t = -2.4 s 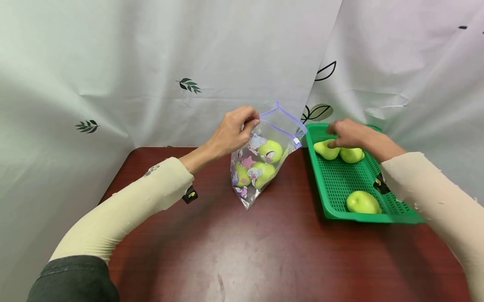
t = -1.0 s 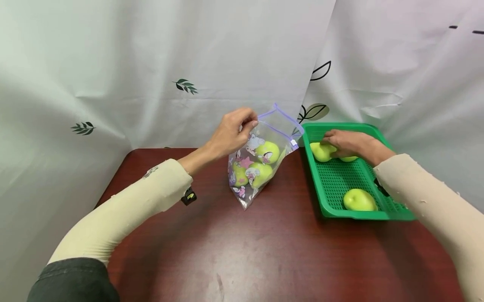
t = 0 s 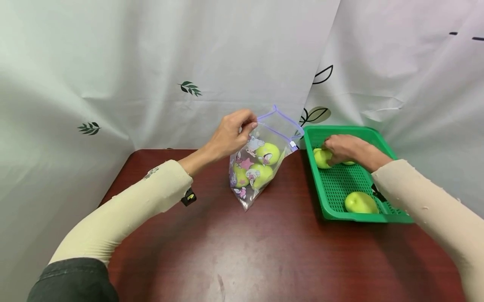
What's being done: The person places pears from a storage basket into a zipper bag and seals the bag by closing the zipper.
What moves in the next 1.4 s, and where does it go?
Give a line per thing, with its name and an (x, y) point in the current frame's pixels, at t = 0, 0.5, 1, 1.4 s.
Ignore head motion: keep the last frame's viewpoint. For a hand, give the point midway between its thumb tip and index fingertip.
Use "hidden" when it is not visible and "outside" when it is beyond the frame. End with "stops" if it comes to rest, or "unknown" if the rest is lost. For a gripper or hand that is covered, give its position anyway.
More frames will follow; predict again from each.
yellow-green pear: (324, 158) (327, 150) (330, 142) (330, 131)
right hand: (327, 160) (332, 153) (334, 144) (334, 134)

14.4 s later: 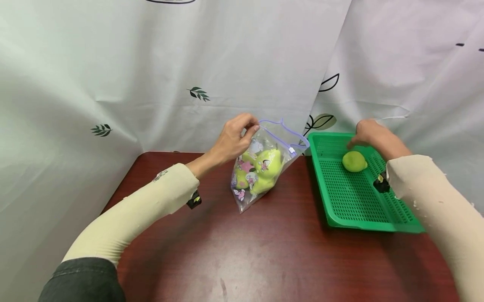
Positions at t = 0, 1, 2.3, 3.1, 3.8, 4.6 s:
yellow-green pear: (354, 162) (354, 162) (353, 169) (353, 170) (350, 168) (337, 132)

